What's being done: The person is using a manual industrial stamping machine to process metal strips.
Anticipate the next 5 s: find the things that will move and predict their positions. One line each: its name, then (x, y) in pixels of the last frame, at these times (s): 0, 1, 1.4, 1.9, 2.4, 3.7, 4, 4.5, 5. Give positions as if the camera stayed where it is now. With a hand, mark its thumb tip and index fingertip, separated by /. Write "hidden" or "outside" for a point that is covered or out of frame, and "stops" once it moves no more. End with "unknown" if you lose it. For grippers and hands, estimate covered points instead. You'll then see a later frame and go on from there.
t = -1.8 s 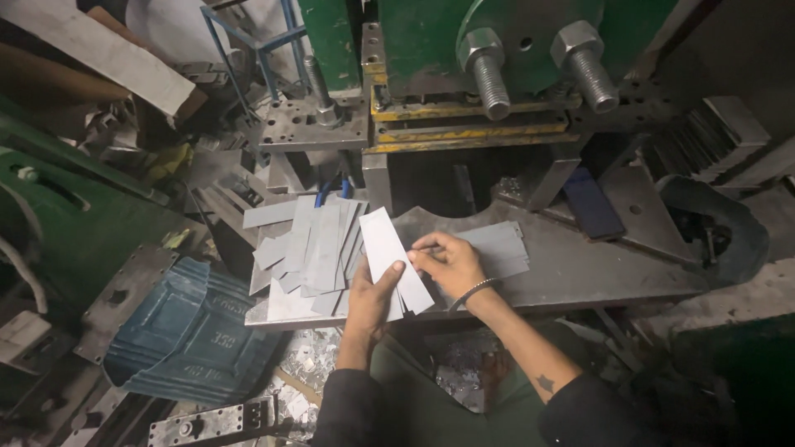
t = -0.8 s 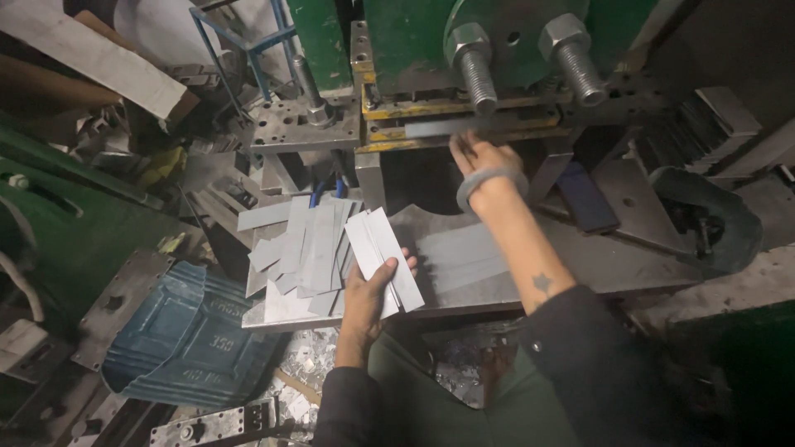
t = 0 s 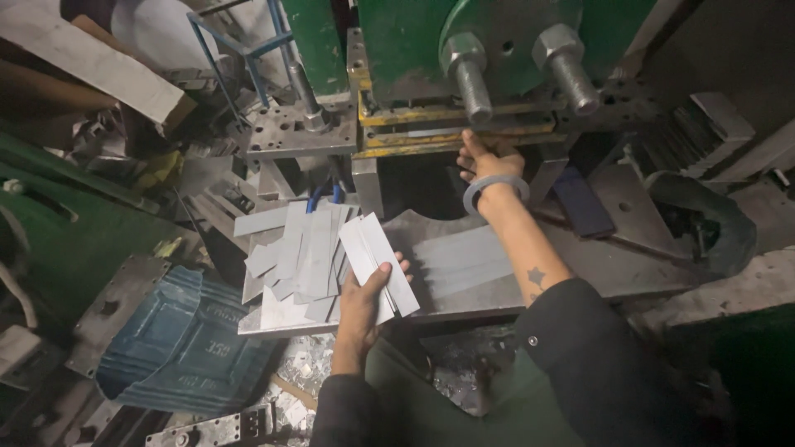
gray metal strip: (457, 130) (469, 243) hidden hidden hidden hidden hidden hidden hidden
gray metal strip: hidden (398, 264) (449, 179) (454, 129) (456, 131) hidden hidden hidden hidden
gray metal strip: hidden hidden hidden hidden hidden (444, 194) (457, 130) stops
left hand: (387, 266)/(384, 251) (394, 268)/(384, 253) (387, 263)/(386, 253) (371, 257)/(377, 254) (365, 259)/(375, 243) (385, 260)/(379, 243) stops
right hand: (466, 134)/(475, 141) (451, 264)/(452, 274) (453, 189)/(460, 187) (461, 136)/(459, 138) (463, 136)/(465, 140) (447, 204)/(452, 204) (455, 136)/(459, 140) stops

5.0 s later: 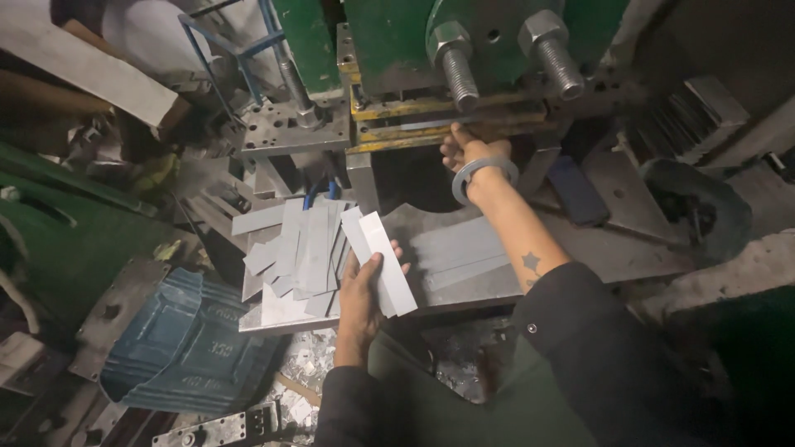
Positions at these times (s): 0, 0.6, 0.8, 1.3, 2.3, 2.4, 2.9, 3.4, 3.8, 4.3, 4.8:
bunch of metal strips: (380, 262) (382, 260) (378, 258) (370, 249) (374, 258) stops
gray metal strip: (452, 120) (457, 140) (459, 147) (466, 234) (466, 234) (466, 234) hidden hidden hidden hidden hidden
gray metal strip: hidden hidden (390, 257) (398, 263) (399, 261) (400, 263) (447, 146) (445, 125) (450, 123) (453, 123) hidden
left hand: (378, 255)/(373, 234) (385, 258)/(380, 238) (381, 257)/(371, 236) (387, 260)/(381, 242) (392, 260)/(380, 239) (393, 262)/(382, 242) (378, 255)/(374, 238) (380, 255)/(376, 237) (379, 255)/(374, 237) (373, 263)/(374, 238) (382, 259)/(371, 236)
right hand: (452, 126)/(456, 133) (464, 126)/(463, 129) (467, 152)/(466, 157) (410, 271)/(407, 272) (404, 251)/(410, 246) (406, 249)/(409, 246) (462, 151)/(468, 152) (450, 132)/(453, 131) (457, 128)/(465, 127) (458, 127)/(464, 133) (464, 129)/(462, 125)

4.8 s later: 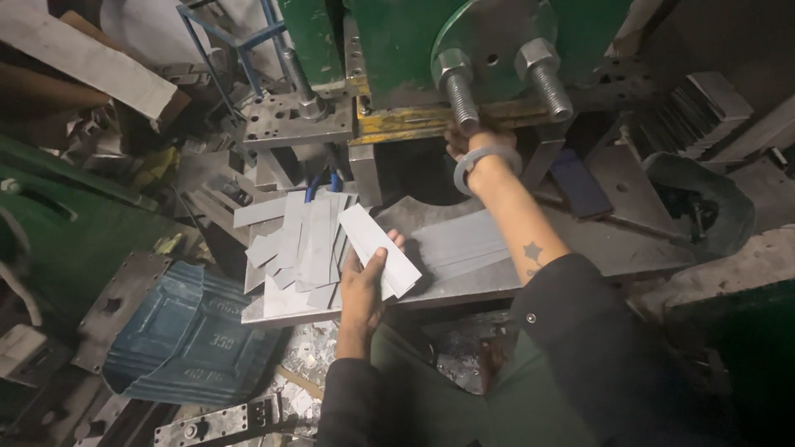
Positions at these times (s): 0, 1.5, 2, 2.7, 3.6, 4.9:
gray metal strip: hidden (431, 207) (444, 118) (455, 117) (463, 143) hidden
left hand: (383, 253)/(371, 230) (388, 258)/(388, 237) stops
right hand: (465, 121)/(463, 117) (436, 209)/(434, 209) (454, 121)/(459, 122) (467, 118)/(467, 138) (477, 149)/(481, 158) (450, 131)/(457, 128)

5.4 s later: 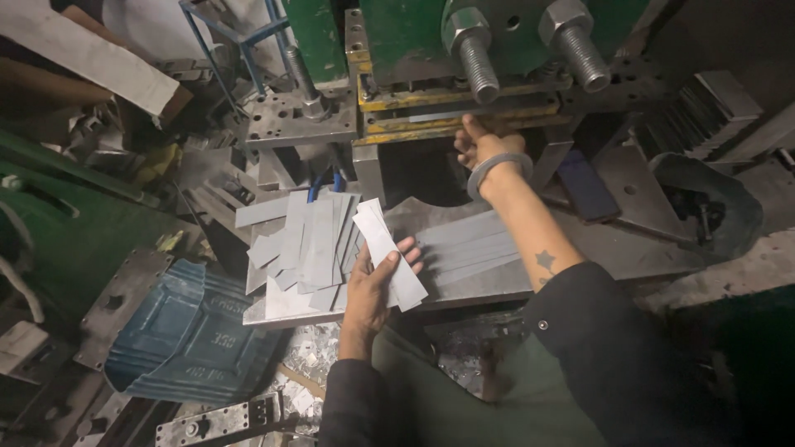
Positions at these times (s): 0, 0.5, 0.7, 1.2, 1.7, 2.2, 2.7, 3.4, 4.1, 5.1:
gray metal strip: (460, 114) (462, 118) (463, 150) (467, 228) hidden hidden hidden hidden hidden hidden
gray metal strip: hidden hidden hidden (394, 242) (441, 192) (452, 113) (460, 113) (475, 154) hidden hidden
gray metal strip: hidden hidden hidden hidden hidden hidden hidden (390, 250) (433, 195) (458, 110)
left hand: (393, 255)/(386, 230) (388, 260)/(386, 230) (390, 260)/(391, 234) (391, 252)/(385, 233) (400, 255)/(396, 241) (394, 251)/(387, 235) (383, 246)/(386, 231) (384, 249)/(385, 231) (387, 246)/(390, 232) (365, 244)/(388, 231)
right hand: (464, 118)/(469, 126) (466, 121)/(470, 126) (472, 128)/(469, 125) (478, 245)/(480, 256) (446, 198)/(449, 196) (452, 119)/(457, 122) (464, 115)/(468, 123) (481, 161)/(480, 170) (447, 192)/(448, 193) (467, 115)/(471, 120)

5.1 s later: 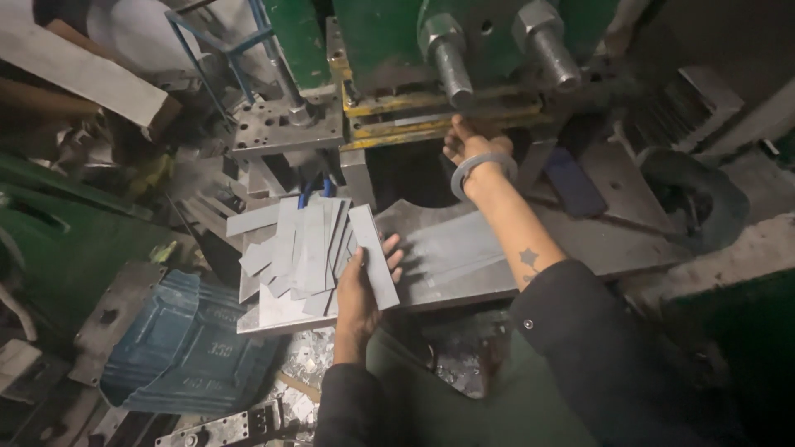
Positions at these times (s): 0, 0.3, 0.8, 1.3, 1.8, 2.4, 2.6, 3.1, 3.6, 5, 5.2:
gray metal strip: (446, 117) (452, 159) (463, 229) (474, 224) hidden hidden hidden hidden hidden hidden hidden
gray metal strip: hidden hidden (383, 256) (411, 219) (442, 119) (449, 117) (453, 133) (463, 175) (462, 227) hidden hidden
gray metal strip: hidden hidden hidden hidden hidden hidden hidden hidden (400, 257) (448, 119) (448, 121)
left hand: (357, 251)/(381, 237) (367, 252)/(383, 239) (375, 252)/(382, 237) (378, 252)/(386, 245) (377, 250)/(385, 236) (361, 246)/(382, 237) (363, 249)/(382, 236) (379, 252)/(383, 243) (388, 256)/(387, 246) (379, 253)/(380, 240) (379, 251)/(382, 239)
right hand: (455, 121)/(460, 126) (464, 131)/(465, 125) (474, 231)/(473, 238) (422, 218)/(421, 218) (445, 126)/(449, 126) (457, 120)/(462, 123) (464, 131)/(467, 129) (472, 184)/(472, 189) (407, 250)/(407, 249) (458, 120)/(461, 135) (459, 121)/(461, 139)

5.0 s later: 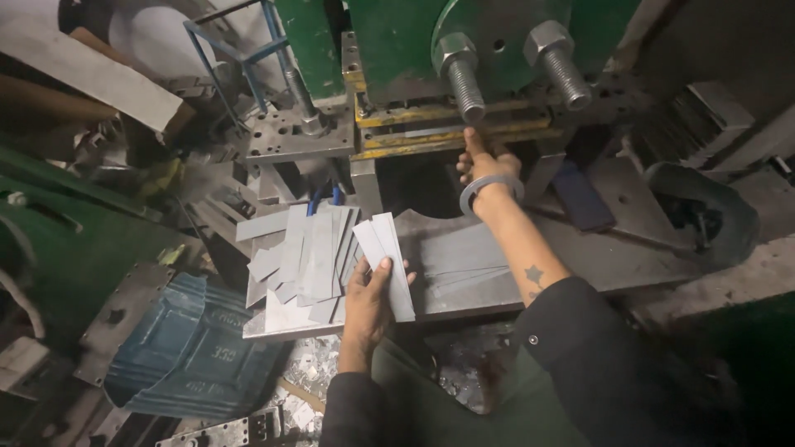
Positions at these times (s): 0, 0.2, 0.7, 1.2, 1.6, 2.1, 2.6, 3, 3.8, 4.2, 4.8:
gray metal strip: (457, 129) (457, 130) (463, 183) (468, 235) hidden hidden hidden hidden hidden hidden hidden
gray metal strip: hidden hidden hidden (407, 260) (461, 149) (452, 124) (454, 124) hidden hidden hidden hidden
gray metal strip: hidden hidden hidden hidden (389, 265) (388, 264) (389, 262) (390, 263) (426, 221) (453, 127) (456, 121)
right hand: (467, 130)/(470, 144) (467, 130)/(469, 148) (483, 141)/(487, 137) (440, 260)/(441, 271) (459, 161)/(463, 161) (448, 129)/(452, 135) (454, 126)/(459, 133) (466, 132)/(459, 130) (434, 225)/(434, 222) (458, 133)/(464, 135) (463, 127)/(468, 130)

